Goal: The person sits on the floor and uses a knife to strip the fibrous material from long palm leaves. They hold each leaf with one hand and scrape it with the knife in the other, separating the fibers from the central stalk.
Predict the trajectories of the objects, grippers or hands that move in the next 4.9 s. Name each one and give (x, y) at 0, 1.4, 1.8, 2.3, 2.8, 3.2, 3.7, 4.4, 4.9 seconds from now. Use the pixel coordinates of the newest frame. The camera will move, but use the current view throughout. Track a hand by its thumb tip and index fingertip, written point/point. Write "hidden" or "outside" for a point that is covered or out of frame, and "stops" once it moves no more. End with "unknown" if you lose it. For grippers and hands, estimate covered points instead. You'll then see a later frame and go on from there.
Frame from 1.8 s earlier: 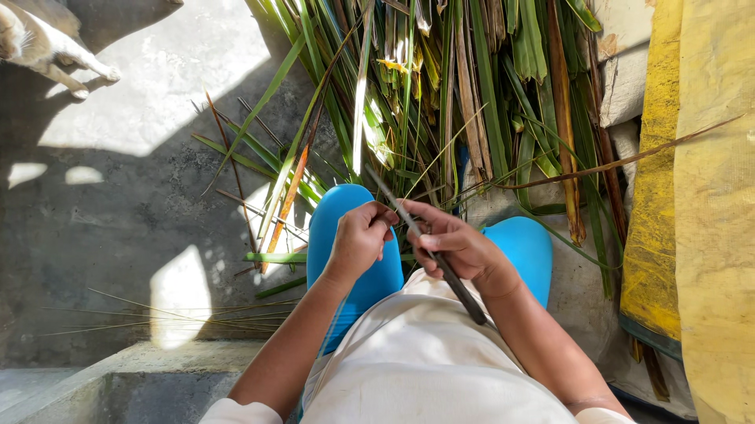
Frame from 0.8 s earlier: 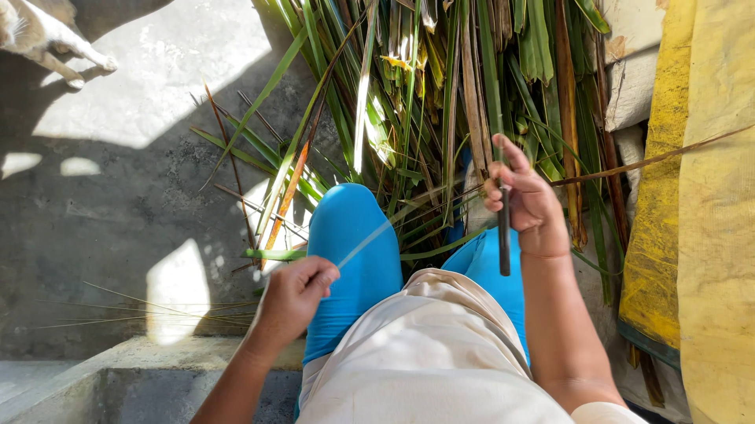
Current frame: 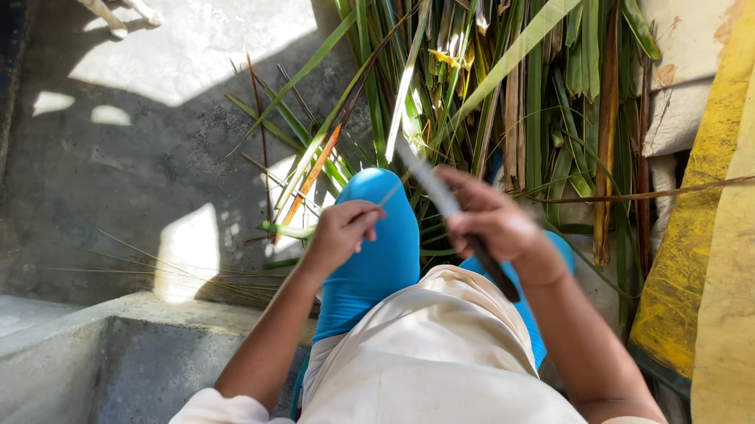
knife with dark handle: (455, 220) (563, 237) (559, 233) (554, 229) (520, 218) (536, 214) (551, 203) (499, 221) (471, 220)
thin palm leaf midrib: (395, 188) (221, 272) hidden hidden hidden hidden hidden hidden hidden
long palm leaf with midrib: (407, 77) (407, 77) (407, 77) (428, 44) (474, 32) (319, 140) (493, 189) (362, 265) (427, 256)
left hand: (375, 215)/(383, 215) (261, 243)/(253, 235) (373, 126)/(376, 118) (387, 138)/(386, 133) (479, 145)/(469, 141) (497, 215)/(495, 229) (481, 199)/(472, 201) (479, 188)/(473, 190) (462, 192)/(466, 203)
right hand: (452, 221)/(440, 169) (568, 236)/(560, 203) (568, 228)/(547, 198) (562, 221)/(537, 194) (527, 203)/(506, 182) (515, 199)/(523, 197) (527, 191)/(530, 187) (502, 193)/(487, 195) (467, 209)/(462, 194)

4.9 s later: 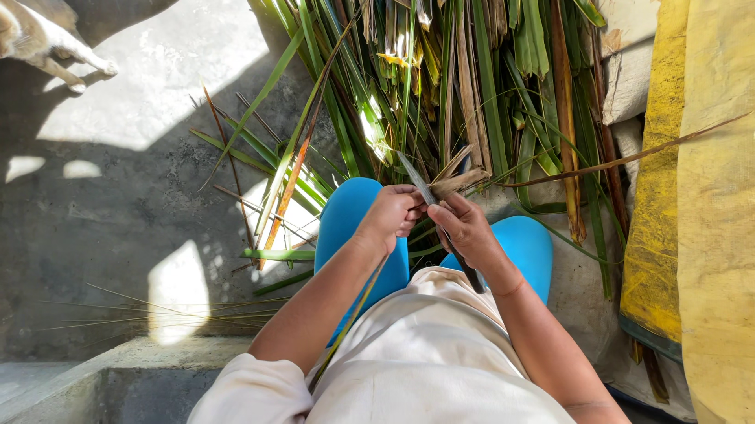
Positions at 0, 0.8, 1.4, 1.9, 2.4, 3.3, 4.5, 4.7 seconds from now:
knife with dark handle: (440, 220) (457, 220) (475, 210) (454, 217) (459, 230) (515, 220) (491, 190) (512, 161)
long palm leaf with midrib: (375, 273) (385, 206) (413, 208) (329, 249) (410, 206) (379, 281) (459, 113) (506, 109)
left hand: (424, 195)/(430, 205) (390, 218)/(375, 195) (406, 217)/(408, 219) (405, 203)/(405, 196) (421, 209)/(426, 226) (422, 210)/(429, 222) (492, 241)/(492, 242) (457, 231)/(460, 215)
right hand: (434, 211)/(428, 196) (440, 178)/(437, 171) (470, 163)/(459, 153) (446, 191)/(432, 178) (449, 203)/(436, 181) (503, 183)/(494, 164) (464, 179)/(456, 180) (481, 152)/(486, 152)

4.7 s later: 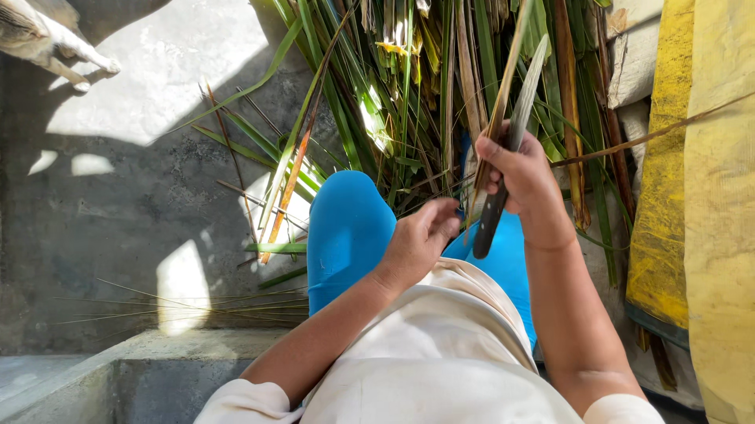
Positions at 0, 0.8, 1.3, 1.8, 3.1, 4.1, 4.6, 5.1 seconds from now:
knife with dark handle: (511, 147) (457, 234) (473, 202) (464, 210) (443, 227) (450, 198) (459, 194) (461, 194)
long palm leaf with midrib: (504, 94) (445, 111) (446, 99) (449, 103) (474, 111) (486, 121) (468, 142) (437, 168)
left hand: (456, 220)/(458, 204) (422, 204)/(425, 215) (414, 225)/(416, 235) (421, 225)/(421, 234) (411, 192)/(410, 197) (414, 208)/(398, 147) (412, 192)/(408, 190) (365, 216)/(368, 192)
right hand: (479, 140)/(484, 139) (442, 214)/(428, 193) (457, 174)/(457, 165) (449, 189)/(440, 164) (430, 214)/(430, 177) (442, 184)/(454, 154) (450, 184)/(464, 150) (453, 182)/(471, 153)

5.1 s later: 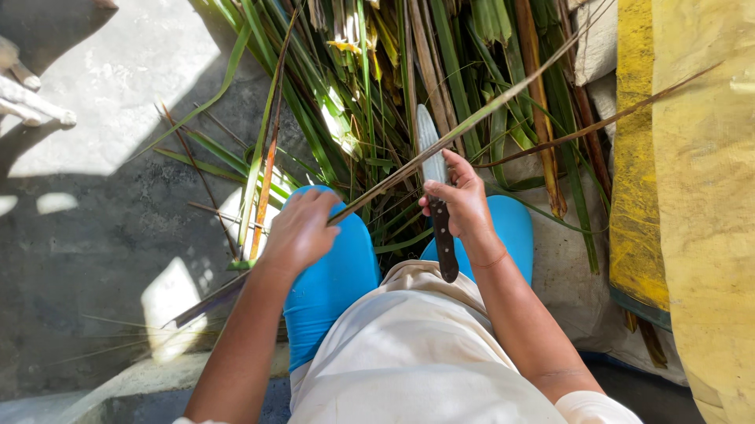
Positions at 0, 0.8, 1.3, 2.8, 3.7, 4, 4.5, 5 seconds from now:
knife with dark handle: (436, 194) (467, 177) (434, 198) (423, 179) (455, 181) (467, 181) (436, 214) (446, 222)
long palm leaf with midrib: (407, 171) (398, 185) (425, 142) (400, 178) (396, 129) (384, 102) (447, 114) (445, 112)
left hand: (337, 230)/(338, 204) (322, 231)/(317, 234) (353, 220)/(352, 227) (390, 190)/(390, 186) (271, 242)/(281, 236) (355, 208)/(357, 212) (380, 220)/(389, 222) (388, 236)/(393, 239)
right hand: (426, 183)/(442, 150) (460, 167)/(474, 125) (419, 183)/(419, 155) (405, 176)/(416, 167) unknown

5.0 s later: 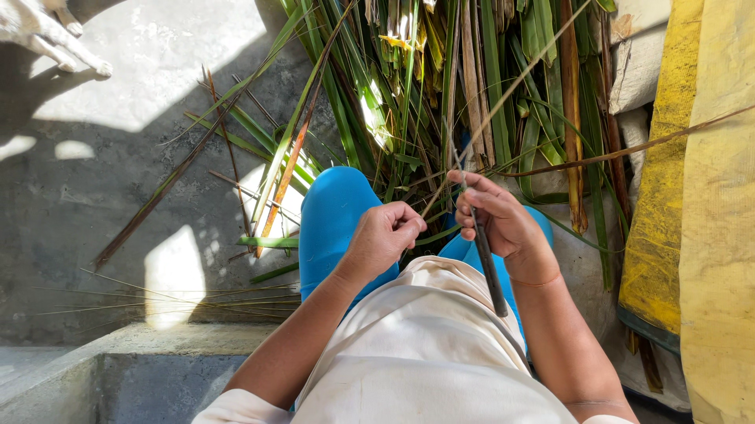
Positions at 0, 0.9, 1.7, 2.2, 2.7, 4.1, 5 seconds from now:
knife with dark handle: (477, 218) (445, 231) (468, 214) (445, 232) (452, 225) (464, 216) (462, 223)
long palm leaf with midrib: (495, 112) (484, 110) (489, 121) (490, 113) (473, 133) (486, 128) (473, 152)
left hand: (422, 223)/(427, 226) (416, 228)/(412, 238) (404, 245)/(404, 260) (414, 209)/(423, 212) (392, 245)/(401, 245) (386, 246)/(389, 259) (415, 212)/(419, 223)
right hand: (469, 194)/(452, 174) (438, 220)/(430, 205) (455, 190)/(438, 174) (435, 209)/(419, 187) (441, 198)/(427, 182) (456, 195)/(446, 170) (456, 206)/(449, 181)

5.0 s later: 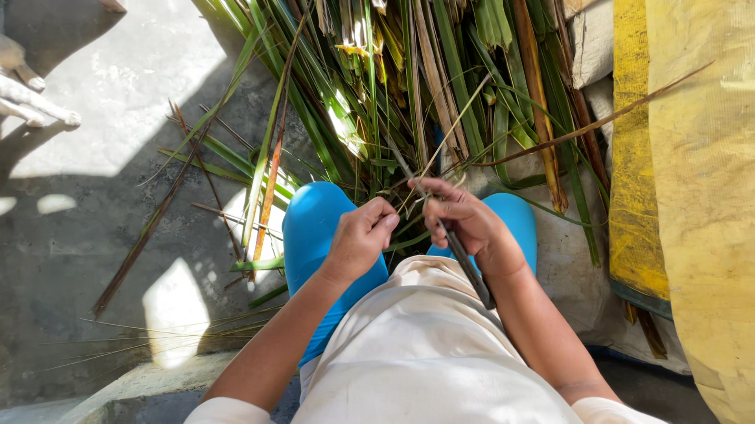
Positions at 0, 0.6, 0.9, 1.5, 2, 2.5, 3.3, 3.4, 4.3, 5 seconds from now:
knife with dark handle: (440, 221) (477, 209) (472, 202) (432, 232) (470, 218) (470, 227) (467, 203) (487, 192) (511, 149) (467, 208)
long palm leaf with midrib: (439, 150) (410, 203) (390, 215) (390, 158) (418, 195) (381, 201) (398, 215) (403, 211) (415, 164) (424, 170)
left hand: (391, 218)/(396, 228) (352, 260)/(355, 271) (324, 278)/(326, 289) (359, 219)/(365, 226) (382, 240)/(388, 246) (357, 240)/(365, 246) (365, 269)/(361, 272) (355, 280)/(352, 273) (315, 263)/(320, 259) (338, 280)/(346, 282)
right hand: (431, 206)/(420, 181) (466, 173)/(456, 153) (459, 176)/(443, 152) (423, 216)/(405, 182) (446, 196)/(432, 161) (449, 199)/(428, 168) (451, 185)/(432, 155) (473, 164)/(461, 134) (499, 121)/(486, 95) (447, 182)/(434, 150)

